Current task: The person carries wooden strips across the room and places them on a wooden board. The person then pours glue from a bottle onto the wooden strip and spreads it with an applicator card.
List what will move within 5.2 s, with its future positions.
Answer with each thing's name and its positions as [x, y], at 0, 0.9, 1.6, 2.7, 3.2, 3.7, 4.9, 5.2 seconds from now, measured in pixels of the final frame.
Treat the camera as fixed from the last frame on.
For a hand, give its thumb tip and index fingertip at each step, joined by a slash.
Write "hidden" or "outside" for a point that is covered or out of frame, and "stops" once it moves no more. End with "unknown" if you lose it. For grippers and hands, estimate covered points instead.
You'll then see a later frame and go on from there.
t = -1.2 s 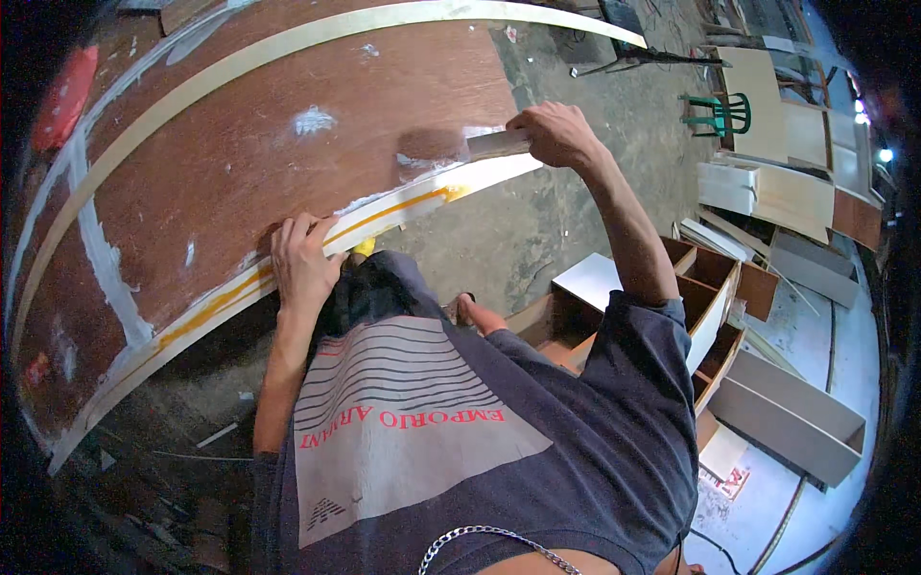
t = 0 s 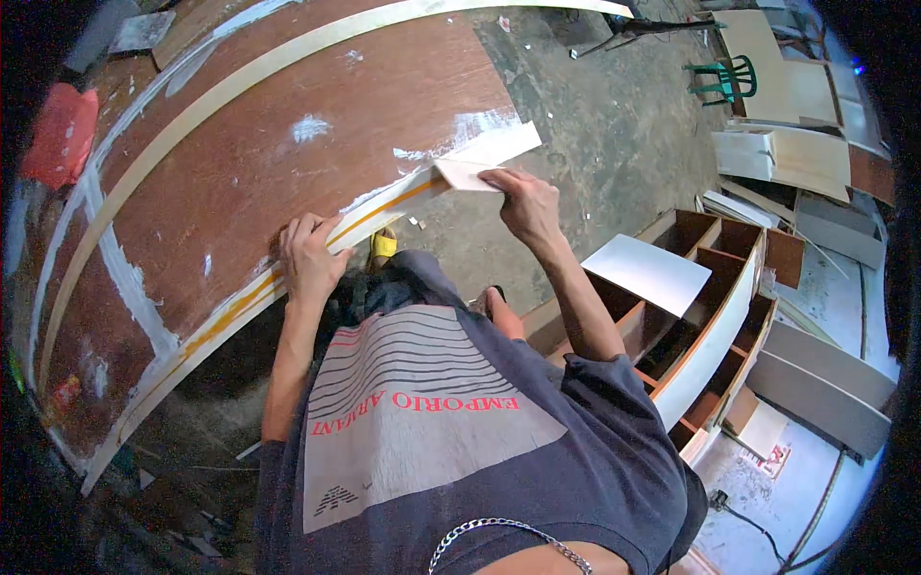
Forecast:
pale rectangular applicator card: [469, 175] [429, 204] [464, 183] [407, 220] [411, 243] [411, 213] [381, 260] [403, 208]
left hand: [347, 249]/[340, 219] [346, 253]/[337, 217] [351, 253]/[339, 209] [324, 272]/[306, 229] [323, 269]/[307, 230] [334, 265]/[319, 225] [298, 282]/[282, 242] [293, 288]/[274, 245]
right hand: [510, 191]/[488, 177] [458, 216]/[435, 198] [493, 204]/[469, 184] [444, 227]/[416, 216] [452, 248]/[421, 236] [458, 219]/[430, 207] [420, 260]/[390, 251] [448, 223]/[415, 207]

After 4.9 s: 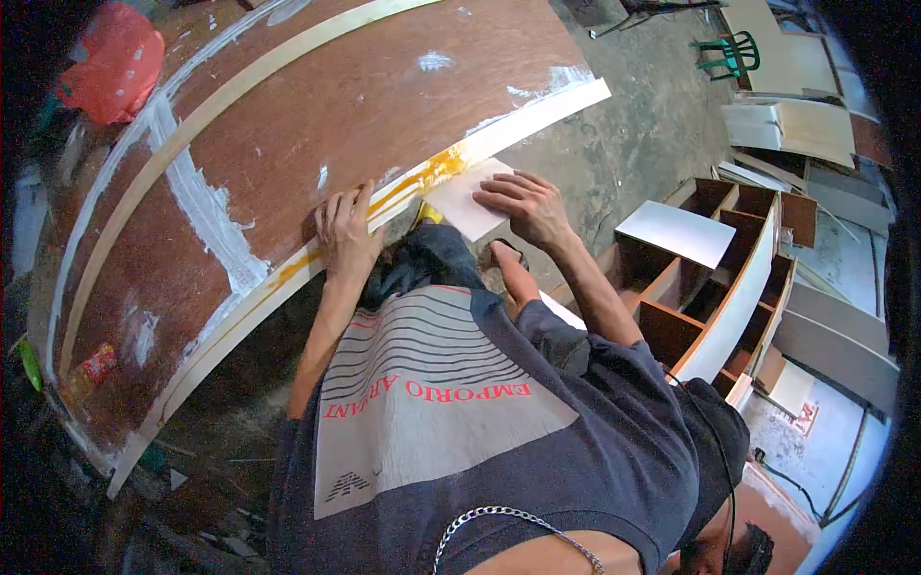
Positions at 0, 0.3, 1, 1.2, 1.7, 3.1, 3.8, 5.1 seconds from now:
pale rectangular applicator card: [472, 198] [490, 152] [466, 221] [426, 250] [295, 324] [473, 176] [429, 183] [428, 191]
left hand: [382, 226]/[370, 184] [377, 232]/[362, 187] [388, 232]/[364, 174] [351, 271]/[302, 205] [231, 380]/[197, 344] [278, 315]/[243, 275] [296, 282]/[275, 242] [301, 277]/[284, 249]
right hand: [508, 198]/[481, 189] [531, 165]/[502, 150] [503, 218]/[481, 214] [468, 249]/[438, 242] [327, 338]/[297, 320] [504, 197]/[489, 180] [466, 196]/[446, 181] [463, 202]/[444, 190]

